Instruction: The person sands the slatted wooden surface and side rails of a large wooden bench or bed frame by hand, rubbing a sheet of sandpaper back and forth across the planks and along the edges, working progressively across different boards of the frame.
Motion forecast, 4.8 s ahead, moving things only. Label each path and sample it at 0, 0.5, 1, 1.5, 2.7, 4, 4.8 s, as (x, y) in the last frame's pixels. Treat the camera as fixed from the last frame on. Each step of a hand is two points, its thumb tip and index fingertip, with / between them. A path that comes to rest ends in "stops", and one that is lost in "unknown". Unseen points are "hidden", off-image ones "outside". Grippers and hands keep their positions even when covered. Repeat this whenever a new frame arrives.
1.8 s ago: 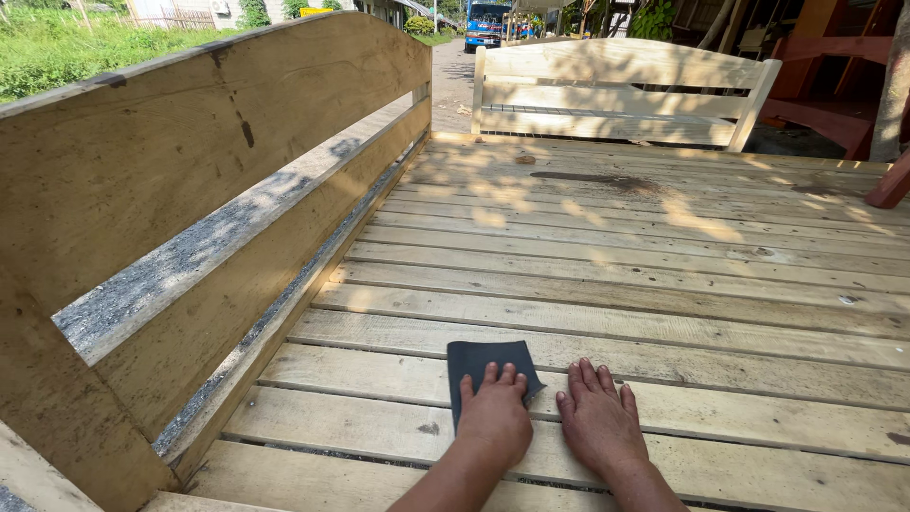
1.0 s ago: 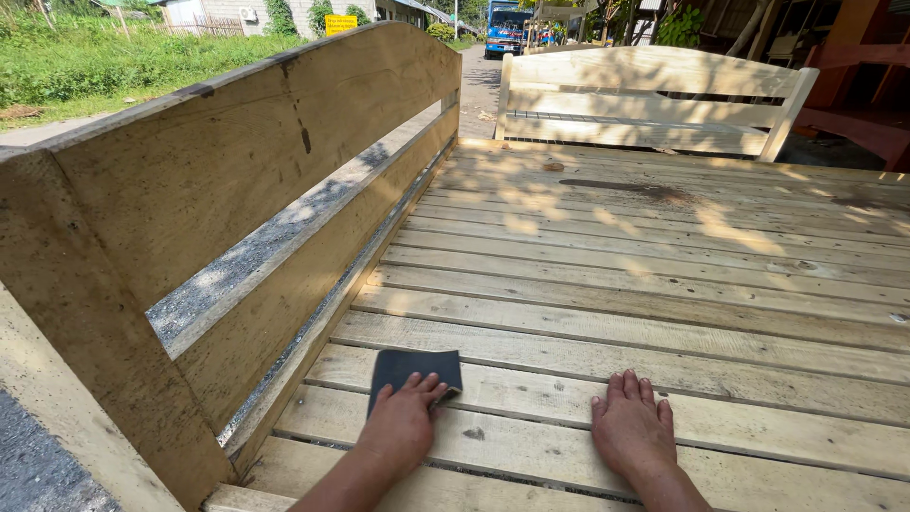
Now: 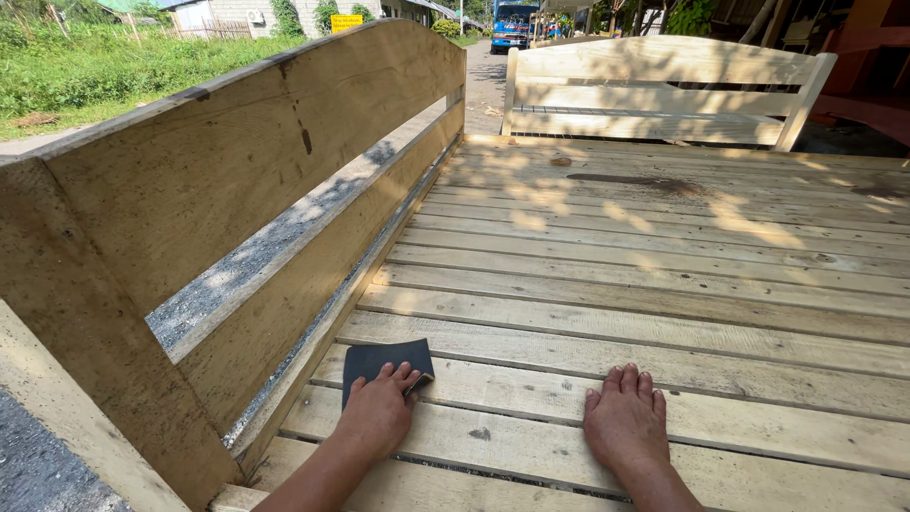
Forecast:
dark folded sandpaper sheet: (384, 367) (431, 397) (447, 391) (451, 382) (425, 408) (506, 345) (370, 331)
left hand: (410, 396)/(415, 372) (456, 436)/(464, 409) (471, 429)/(479, 403) (476, 416)/(484, 395) (440, 449)/(451, 425) (535, 376)/(534, 349) (407, 339)/(404, 321)
right hand: (594, 389)/(622, 365) (589, 387)/(615, 364) (577, 390)/(601, 362) (573, 391)/(595, 361) (565, 393)/(589, 364) (574, 370)/(579, 366) (567, 385)/(590, 365)

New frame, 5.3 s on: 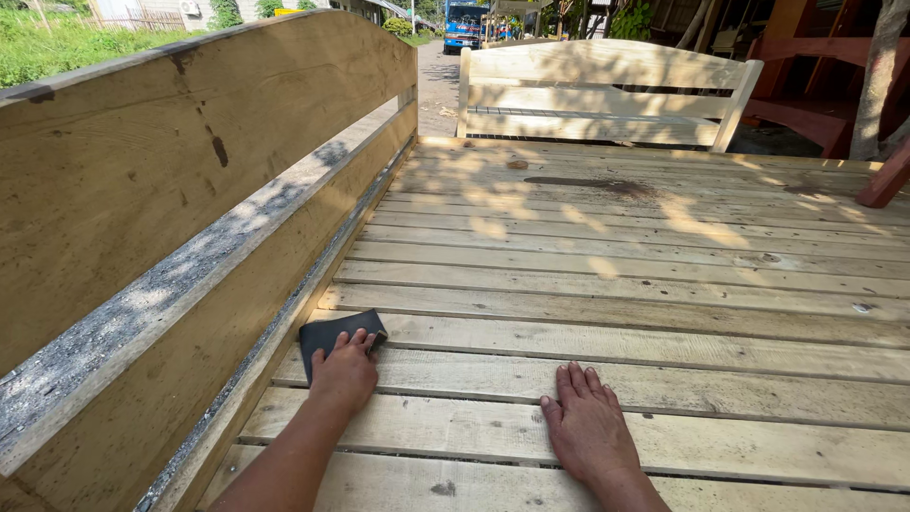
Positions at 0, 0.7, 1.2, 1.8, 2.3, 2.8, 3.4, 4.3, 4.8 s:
dark folded sandpaper sheet: (340, 338) (412, 327) (406, 321) (508, 315) (474, 319) (468, 325) (478, 313) (374, 305) (399, 296)
left hand: (377, 353)/(376, 330) (445, 345)/(441, 324) (425, 337)/(423, 317) (530, 337)/(530, 319) (489, 346)/(492, 324) (478, 353)/(486, 324) (499, 338)/(497, 315) (393, 324)/(395, 307) (422, 314)/(418, 302)
right hand: (548, 397)/(567, 368) (570, 387)/(588, 359) (575, 393)/(593, 365) (574, 402)/(596, 374) (567, 409)/(594, 380) (547, 388)/(580, 362) stops

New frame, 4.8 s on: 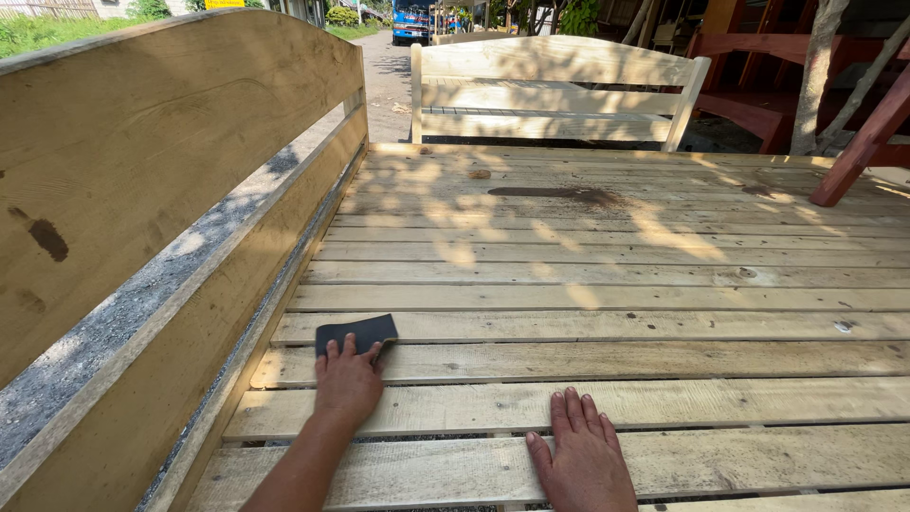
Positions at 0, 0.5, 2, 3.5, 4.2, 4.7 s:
dark folded sandpaper sheet: (354, 337) (310, 339) (311, 345) (515, 317) (491, 330) (497, 334)
left hand: (383, 358)/(378, 341) (334, 361)/(330, 342) (312, 380)/(318, 360) (535, 334)/(533, 320) (513, 351)/(509, 330) (517, 362)/(516, 334)
right hand: (533, 431)/(563, 395) (535, 435)/(565, 399) (521, 438)/(538, 396) (519, 446)/(539, 396) (512, 448)/(535, 400) (509, 448)/(532, 399)

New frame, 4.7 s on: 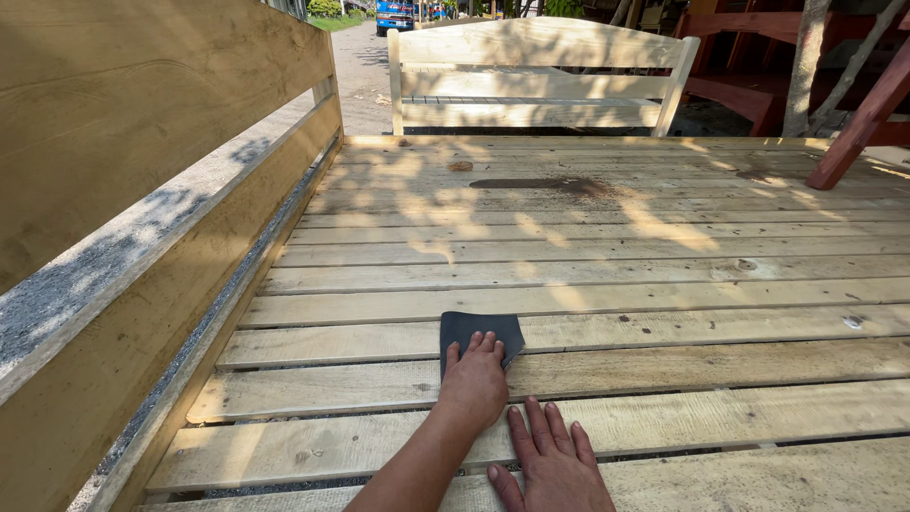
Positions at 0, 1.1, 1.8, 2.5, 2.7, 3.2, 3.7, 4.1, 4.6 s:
dark folded sandpaper sheet: (479, 337) (442, 316) (416, 324) (450, 350) (456, 329) (404, 333) (403, 341) stops
left hand: (502, 367)/(500, 336) (461, 340)/(460, 313) (436, 347)/(438, 323) (467, 387)/(470, 359) (477, 356)/(476, 332) (421, 356)/(424, 339) (420, 373)/(425, 352) (422, 371)/(427, 350) (418, 380)/(424, 359)
right hand: (492, 464)/(518, 408) (489, 464)/(517, 407) (487, 463)/(517, 406) (506, 448)/(519, 399) (510, 450)/(522, 402) (506, 444)/(524, 396) stops

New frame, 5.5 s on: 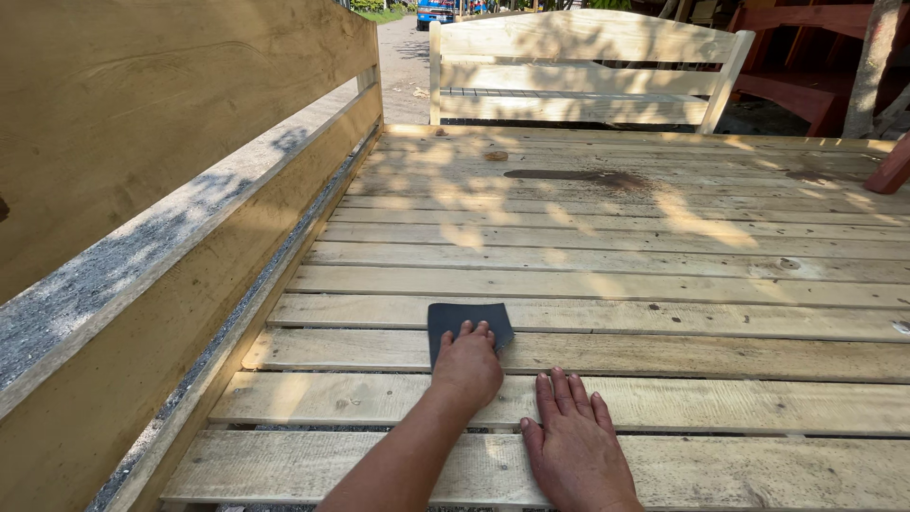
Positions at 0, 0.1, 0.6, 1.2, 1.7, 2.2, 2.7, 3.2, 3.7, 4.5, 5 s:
dark folded sandpaper sheet: (468, 327) (517, 340) (419, 339) (433, 342) (316, 325) (328, 285) (333, 274) (458, 263) (384, 254) (468, 270) (454, 266)
left hand: (493, 351)/(490, 330) (532, 368)/(531, 346) (443, 361)/(440, 346) (440, 376)/(442, 350) (326, 361)/(324, 343) (343, 299)/(330, 276) (351, 287)/(334, 264) (478, 277)/(477, 263) (402, 264)/(399, 252) (479, 283)/(473, 272) (465, 285)/(467, 272)
right hand: (528, 420)/(550, 377) (529, 415)/(556, 373) (501, 413)/(521, 372) (477, 411)/(502, 368) (479, 410)/(505, 366) (482, 427)/(508, 383) (461, 423)/(486, 359) (456, 407)/(475, 356) (448, 398)/(478, 352) (448, 396)/(475, 349) (442, 390)/(473, 344)

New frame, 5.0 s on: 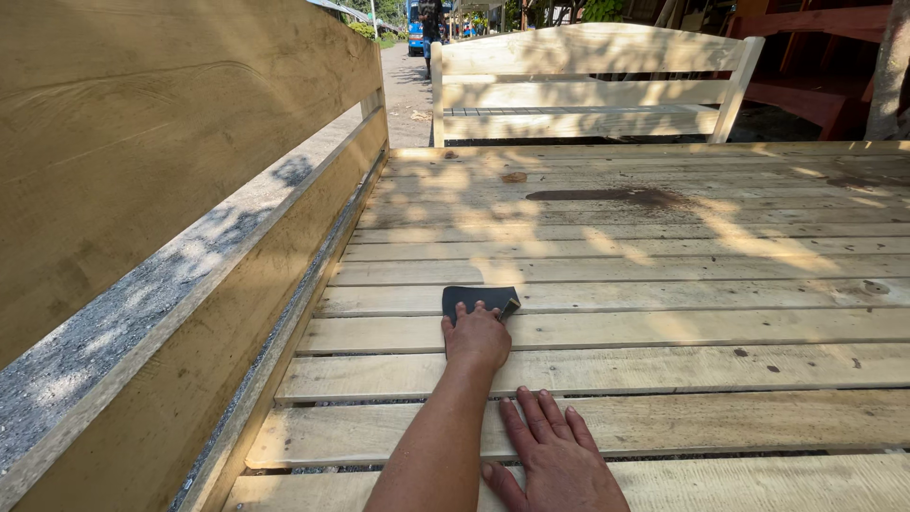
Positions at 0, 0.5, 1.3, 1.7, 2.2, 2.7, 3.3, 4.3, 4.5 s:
dark folded sandpaper sheet: (479, 302) (424, 294) (352, 291) (352, 292) (528, 292) (466, 288) (545, 315) outside (759, 437)
left hand: (493, 322)/(493, 306) (435, 307)/(429, 298) (368, 296)/(356, 301) (367, 301)/(354, 296) (551, 302)/(536, 291) (479, 299)/(472, 288) (565, 335)/(556, 318) outside outside/(796, 463)
right hand: (484, 458)/(513, 395) (486, 464)/(512, 402) (496, 468)/(520, 404) (495, 469)/(519, 399) (511, 469)/(523, 408) (487, 470)/(522, 400) (501, 444)/(522, 385) outside/(900, 484) outside/(894, 483)

